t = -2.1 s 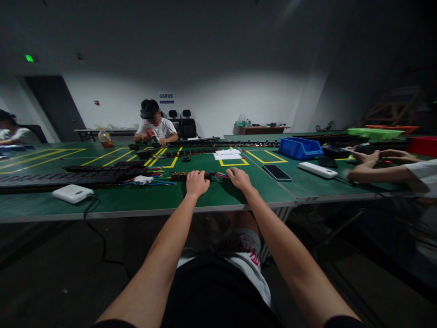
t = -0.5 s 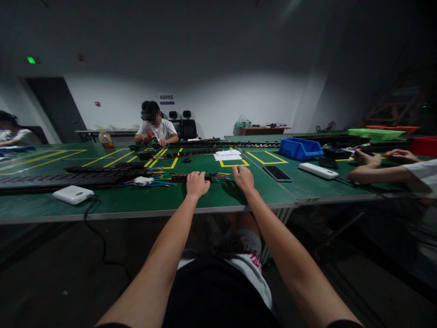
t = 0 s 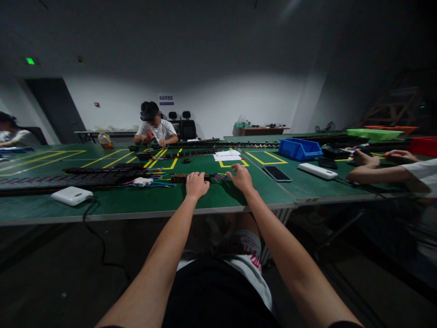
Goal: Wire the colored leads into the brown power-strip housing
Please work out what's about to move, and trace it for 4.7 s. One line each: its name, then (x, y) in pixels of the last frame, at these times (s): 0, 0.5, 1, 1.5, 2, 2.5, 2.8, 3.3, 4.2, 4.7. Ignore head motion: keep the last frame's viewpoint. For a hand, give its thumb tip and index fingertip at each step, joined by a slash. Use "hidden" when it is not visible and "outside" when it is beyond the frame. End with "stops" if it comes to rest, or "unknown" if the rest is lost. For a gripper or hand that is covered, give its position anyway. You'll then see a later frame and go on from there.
right hand: (227, 173)/(230, 168) (230, 169)/(230, 172) (230, 169)/(230, 179) (227, 176)/(229, 170) (228, 172)/(229, 180) (227, 175)/(230, 170) (227, 177)/(229, 170) (228, 173)/(228, 172) stops

